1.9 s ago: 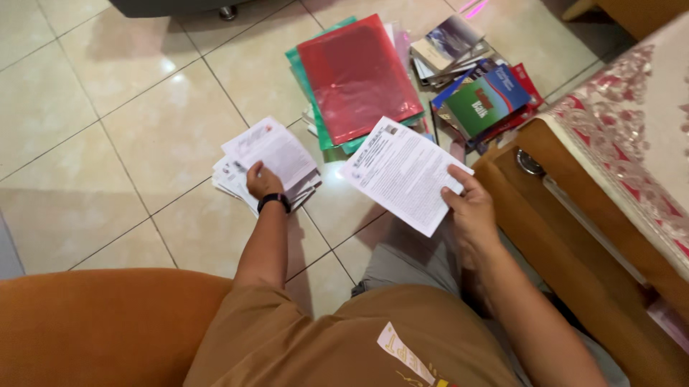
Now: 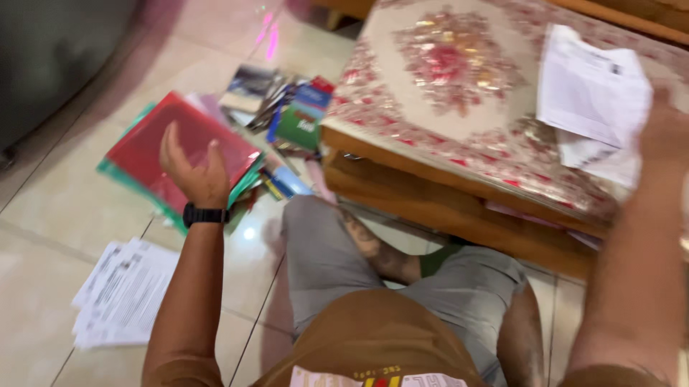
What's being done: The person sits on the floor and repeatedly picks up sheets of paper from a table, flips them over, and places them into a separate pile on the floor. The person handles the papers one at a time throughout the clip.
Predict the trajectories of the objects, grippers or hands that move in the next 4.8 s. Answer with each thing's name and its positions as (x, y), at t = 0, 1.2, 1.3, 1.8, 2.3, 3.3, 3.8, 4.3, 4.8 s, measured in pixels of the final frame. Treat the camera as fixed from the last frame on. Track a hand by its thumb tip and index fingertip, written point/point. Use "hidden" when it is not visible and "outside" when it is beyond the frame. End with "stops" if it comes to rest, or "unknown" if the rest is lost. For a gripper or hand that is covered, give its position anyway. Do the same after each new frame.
white printed sheet: (592, 91) (579, 91) (582, 78) (484, 119) (361, 140) (259, 193) (251, 192) (270, 177) (280, 192)
white printed sheet: hidden hidden hidden hidden hidden hidden hidden (217, 164) (139, 257)
left hand: (214, 144)/(175, 126) (513, 89)/(523, 78) (509, 85)/(523, 72) (424, 154)/(432, 134) (315, 160)/(350, 124) (219, 209)/(245, 171) (216, 212)/(245, 173) (239, 197)/(232, 180) (129, 285)/(108, 284)
right hand: (641, 112)/(662, 101) (529, 134)/(544, 119) (531, 131)/(567, 99) (515, 139)/(542, 109) (414, 149)/(421, 124) (311, 187)/(302, 177) (303, 184)/(290, 180) (299, 203)/(299, 198) (312, 205)/(315, 195)

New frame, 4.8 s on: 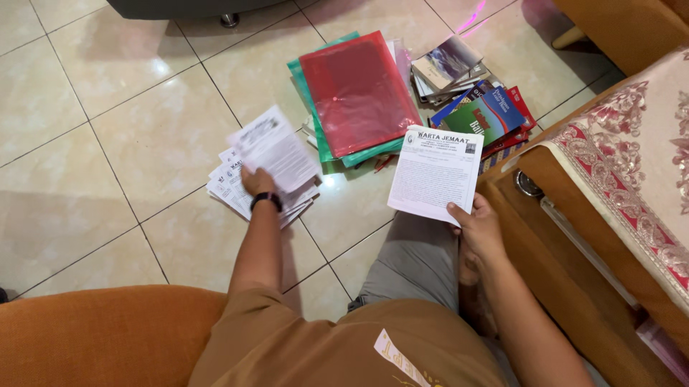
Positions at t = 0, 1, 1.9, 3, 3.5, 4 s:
white printed sheet: (436, 175) (283, 148) (278, 180) stops
white printed sheet: (276, 151) (241, 165) hidden hidden hidden hidden
left hand: (258, 167)/(245, 156) (275, 152)/(260, 155) (427, 131)/(415, 104) outside outside outside
right hand: (449, 204)/(455, 196) (466, 210)/(483, 188) unknown

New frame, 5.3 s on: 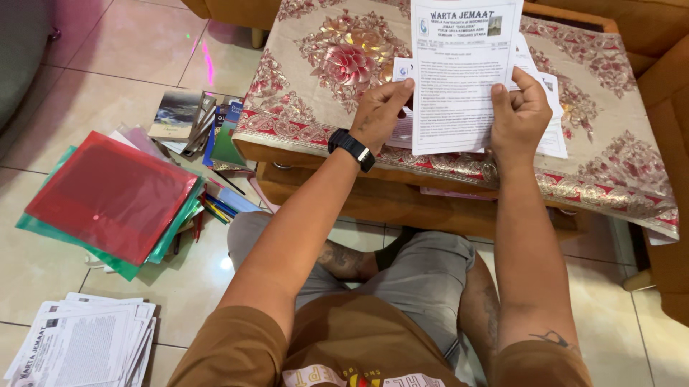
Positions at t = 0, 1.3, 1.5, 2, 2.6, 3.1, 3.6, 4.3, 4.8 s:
white printed sheet: (461, 73) (275, 147) (267, 153) (266, 158) (275, 151) (271, 153) (276, 151) (198, 167) (248, 147)
left hand: (412, 85)/(423, 90) (291, 168)/(260, 140) (293, 170)/(258, 144) (299, 173)/(257, 144) (297, 166)/(266, 138) (281, 170)/(269, 148) (281, 168)/(287, 165) (231, 185)/(247, 168) (270, 195)/(269, 184)
right hand: (497, 86)/(506, 72) (342, 127)/(343, 114) (338, 133)/(342, 125) (340, 126)/(342, 103) (346, 108)/(346, 92) (309, 163)/(310, 131) (301, 204)/(299, 157) (277, 218)/(263, 207) (300, 180)/(308, 142)

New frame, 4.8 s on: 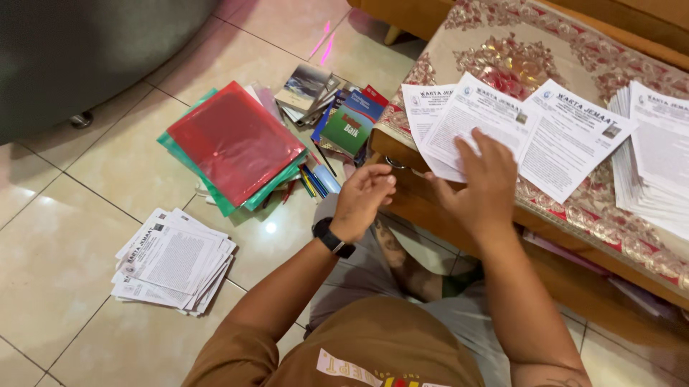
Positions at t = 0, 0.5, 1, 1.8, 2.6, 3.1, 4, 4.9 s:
white printed sheet: (478, 129) (487, 133) (490, 132) (198, 203) (182, 250) (182, 250) hidden hidden
white printed sheet: (571, 138) (571, 138) (571, 138) (571, 138) (571, 138) (571, 138) (571, 138) (605, 132)
white printed sheet: (424, 113) (424, 113) (424, 113) (424, 113) (449, 131) (344, 134) (169, 244) (179, 249)
left hand: (390, 180)/(389, 170) (443, 161)/(430, 145) (433, 154)/(429, 145) (188, 216)/(185, 213) (299, 179)/(291, 166) (328, 163)/(328, 151) (157, 260)/(149, 259) (494, 152)/(491, 113)
right hand: (430, 176)/(457, 143) (469, 196)/(482, 155) (467, 180)/(478, 155) (323, 231)/(310, 211) (456, 188)/(446, 157) (373, 205)/(360, 184) (500, 170)/(521, 149) (531, 173)/(585, 136)

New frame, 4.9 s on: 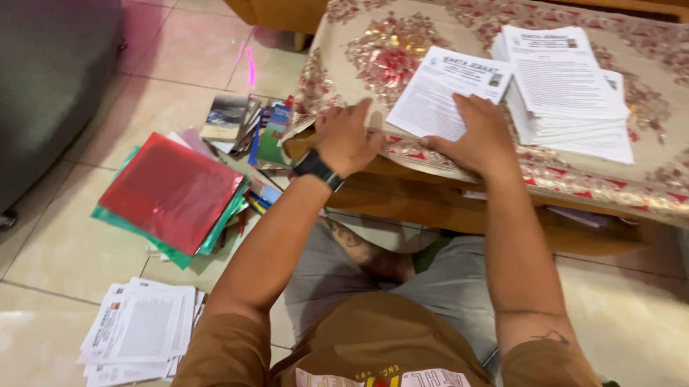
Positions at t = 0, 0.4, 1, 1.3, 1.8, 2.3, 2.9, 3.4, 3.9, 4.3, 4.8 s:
white printed sheet: (448, 95) (453, 95) (442, 101) (423, 81) (271, 189) (144, 253) (127, 341) (145, 331) stops
white printed sheet: (560, 71) (560, 71) (560, 71) (560, 71) (560, 71) (560, 71) (560, 71) (560, 71) (559, 68) (553, 66) (464, 102)
left hand: (382, 137)/(366, 103) (425, 111)/(395, 80) (429, 99)/(414, 90) (412, 106)/(406, 83) (255, 209)/(231, 177) (134, 277)/(92, 281) (105, 341)/(52, 370) (267, 152)/(239, 128) (454, 115)/(450, 96) (449, 118)/(444, 100) (434, 96)/(434, 96)
right hand: (422, 145)/(457, 96) (426, 143)/(455, 97) (420, 148)/(455, 94) (425, 149)/(462, 87) (311, 204)/(305, 176) (265, 234)/(251, 204) (320, 192)/(311, 160) (527, 116)/(557, 93) (537, 99)/(542, 97) (538, 90)/(540, 104) (435, 155)/(440, 151)

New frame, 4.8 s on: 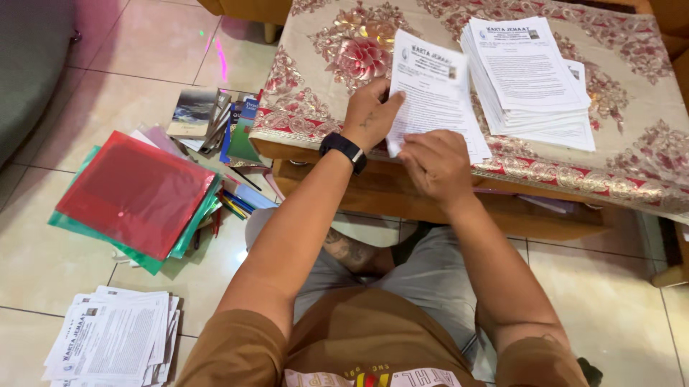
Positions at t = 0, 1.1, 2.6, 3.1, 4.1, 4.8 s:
white printed sheet: (433, 95) (190, 217) (114, 343) stops
white printed form sheet: hidden (391, 133) (404, 113) (410, 97) (321, 144) (124, 268)
left hand: (403, 89)/(404, 89) (159, 247)/(159, 238) (368, 150)/(347, 113) (375, 158)/(371, 128) (307, 158)/(307, 143) (135, 294)/(135, 290)
right hand: (405, 150)/(409, 146) (234, 231)/(222, 205) (423, 137)/(434, 120) (390, 159)/(395, 127) (354, 189)/(334, 174) (207, 250)/(187, 229)

